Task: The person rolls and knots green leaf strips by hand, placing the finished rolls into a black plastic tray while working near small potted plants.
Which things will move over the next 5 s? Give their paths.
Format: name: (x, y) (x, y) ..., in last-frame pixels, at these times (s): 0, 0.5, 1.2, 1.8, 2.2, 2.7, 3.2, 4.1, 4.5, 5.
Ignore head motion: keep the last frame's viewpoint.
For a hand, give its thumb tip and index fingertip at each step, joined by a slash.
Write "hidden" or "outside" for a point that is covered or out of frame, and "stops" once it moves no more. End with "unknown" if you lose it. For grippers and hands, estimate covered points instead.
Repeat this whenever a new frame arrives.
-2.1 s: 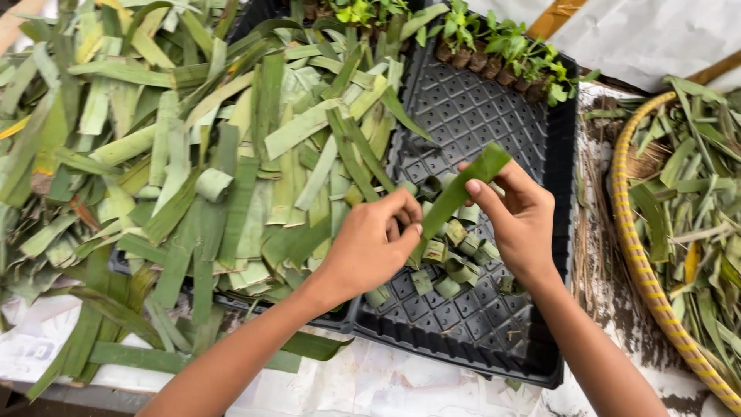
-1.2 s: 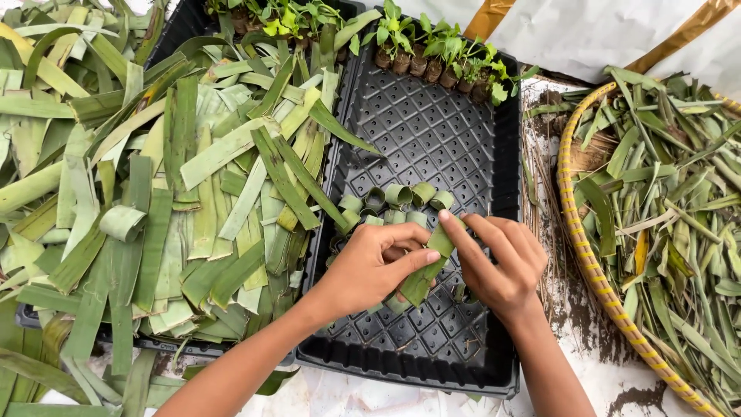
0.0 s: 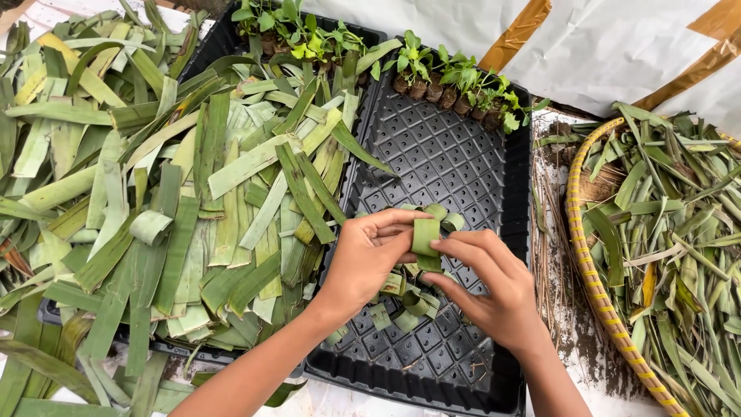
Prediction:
green leaf strip: (426, 237) (439, 241) (457, 234) (441, 235) (442, 242) (438, 231) (439, 232) (434, 239) (432, 249) (432, 249)
left hand: (422, 235)/(435, 216) (423, 243)/(443, 221) (444, 253)/(447, 231) (431, 243)/(435, 242) (433, 248)/(442, 245) (430, 243)/(436, 240) (429, 246)/(436, 248) (427, 237)/(435, 242) (427, 242)/(433, 253) (428, 243)/(434, 253)
right hand: (423, 280)/(436, 243) (436, 255)/(450, 256) (459, 245)/(464, 247) (457, 296)/(467, 285) (460, 279)/(456, 281) (453, 250)/(440, 258) (447, 251)/(437, 260) (450, 255)/(448, 256) (446, 260)/(443, 267) (441, 255)/(447, 268)

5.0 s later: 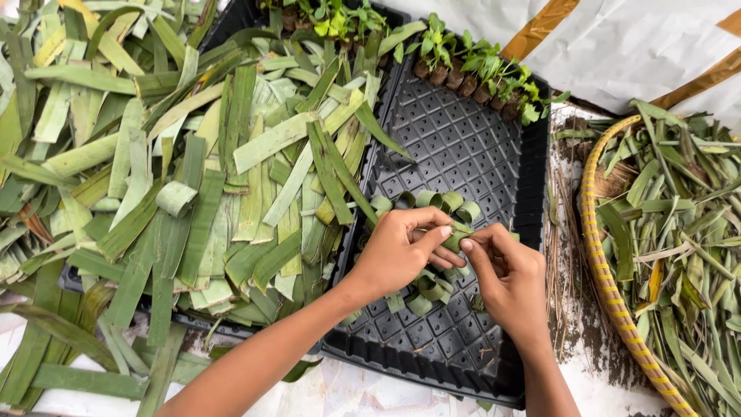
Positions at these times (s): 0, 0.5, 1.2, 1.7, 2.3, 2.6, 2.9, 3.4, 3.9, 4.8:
green leaf strip: (456, 236) (459, 230) (457, 232) (456, 221) (452, 230) (460, 231) (469, 236) (463, 235) stops
left hand: (454, 231)/(459, 241) (451, 240)/(465, 240) (453, 238)/(460, 236) (451, 230)/(451, 231) (445, 235)/(452, 226) (454, 238)/(456, 219) (432, 241)/(446, 224) (378, 260)/(393, 258) (404, 270)/(414, 271) (398, 260)/(410, 263)
right hand: (465, 243)/(470, 256) (467, 240)/(464, 252) (467, 246)/(468, 258) (475, 255)/(474, 262) (472, 246)/(462, 239) (468, 241)/(470, 241) (477, 239)/(480, 245) (482, 281)/(483, 280) (474, 275)/(477, 277) (478, 266)/(483, 271)

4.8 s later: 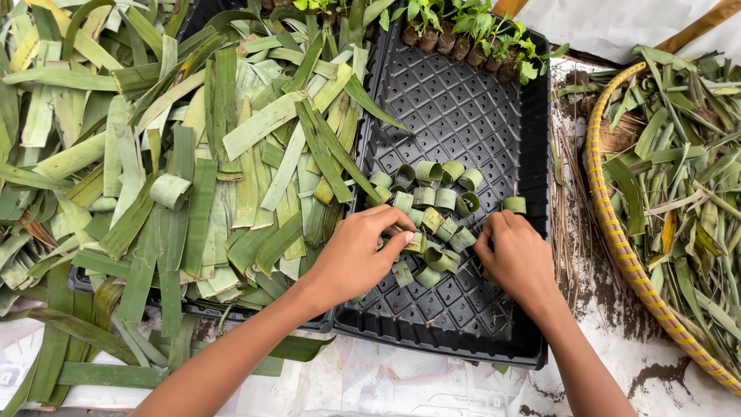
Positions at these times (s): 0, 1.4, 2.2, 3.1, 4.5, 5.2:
olive green leaf strip: hidden hidden hidden hidden (410, 208) (370, 156)
dark pointed leaf strip: (373, 104) (373, 104) (369, 92) (307, 100) hidden hidden
left hand: (402, 234)/(414, 236) (267, 194)/(245, 164) (291, 199)/(262, 186) (235, 212)/(236, 178) (393, 238)/(413, 205) (350, 243)/(353, 218)
right hand: (485, 235)/(490, 239) (315, 155)/(310, 143) (378, 113)/(383, 112) (264, 192)/(276, 193) (424, 182)/(428, 158) (381, 132)/(387, 111)

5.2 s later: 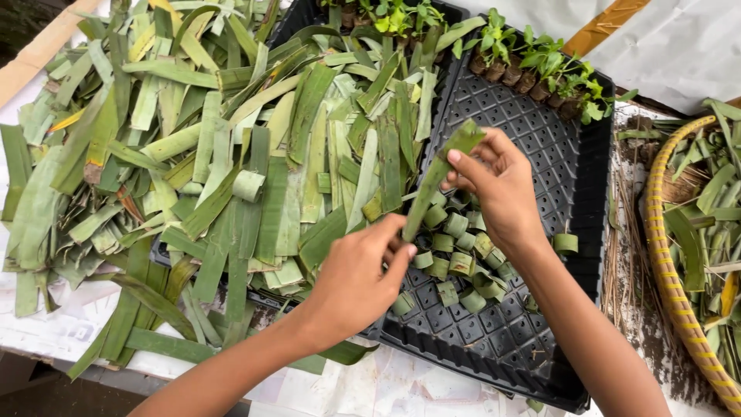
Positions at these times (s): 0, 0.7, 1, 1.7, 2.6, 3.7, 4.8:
pale green leaf strip: hidden (340, 141) (337, 136) (366, 145) (418, 200) (553, 253) (545, 235)
olive green leaf strip: (438, 176) (390, 177) stops
broad grey-green leaf strip: hidden hidden hidden (363, 150) (316, 171) stops
left hand: (410, 257)/(414, 233) (334, 220)/(336, 203) (335, 221)/(337, 195) (342, 185)/(340, 181) (421, 235)/(402, 173) (549, 261)/(555, 267) (535, 229)/(544, 213)
right hand: (451, 155)/(458, 135) (347, 141)/(347, 121) (349, 115)/(353, 108) (405, 93)/(404, 91) (461, 181)/(451, 161) (569, 248)/(552, 247) (540, 262)/(569, 235)

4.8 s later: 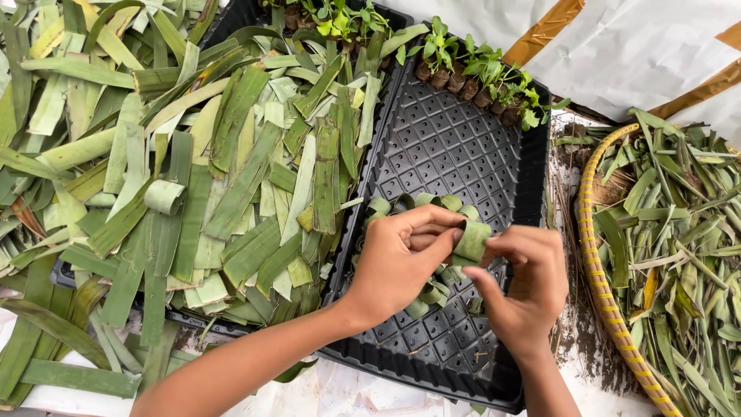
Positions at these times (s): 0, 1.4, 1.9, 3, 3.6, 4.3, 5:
thin wooden pin: hidden hidden hidden (478, 264) (462, 258) (466, 255) hidden
left hand: (462, 237)/(470, 221) (459, 256)/(470, 256) (453, 250)/(457, 250) (452, 241)/(456, 241) (457, 246)/(461, 245) (459, 247)/(462, 251) (460, 257)/(473, 256)
right hand: (466, 269)/(494, 242) (469, 271)/(474, 271) (470, 267)/(474, 265) (490, 255)/(489, 258) (470, 256)/(469, 255) (475, 256)/(469, 263) (480, 260)/(471, 265)

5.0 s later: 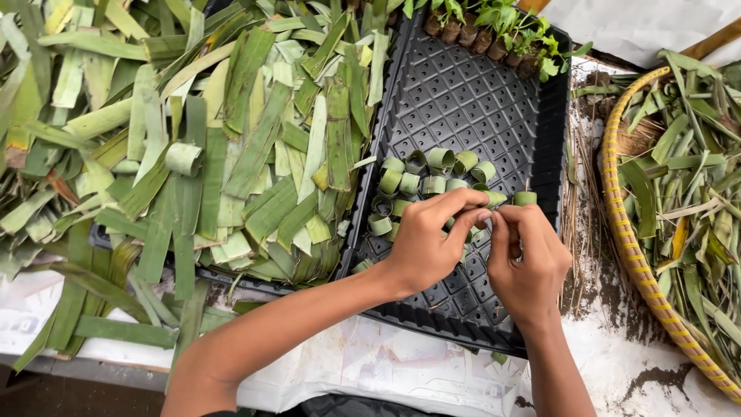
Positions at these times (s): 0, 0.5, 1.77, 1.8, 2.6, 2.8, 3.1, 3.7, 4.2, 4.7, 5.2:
pale green leaf strip: (493, 199) (500, 207) (486, 205) (487, 205) (484, 212) (485, 213) (482, 214) (482, 219) (460, 200) (469, 233) (476, 240)
left hand: (481, 205)/(494, 203) (493, 223)/(501, 211) (471, 201)/(486, 201) (472, 201)/(487, 201) (468, 215)/(486, 215) (470, 216)/(487, 219) (473, 217)/(486, 216) (476, 224)/(480, 222) (459, 206)/(456, 184) (462, 224)/(472, 221) (456, 238)/(468, 234)
right hand: (501, 209)/(492, 214) (507, 214)/(503, 229) (502, 219)/(491, 224) (502, 220)/(491, 226) (495, 217)/(486, 225) (493, 218)/(484, 230) (491, 223)/(483, 235) (485, 226)/(485, 252) (495, 211)/(496, 224) (480, 219)/(482, 216) (502, 234)/(503, 234)

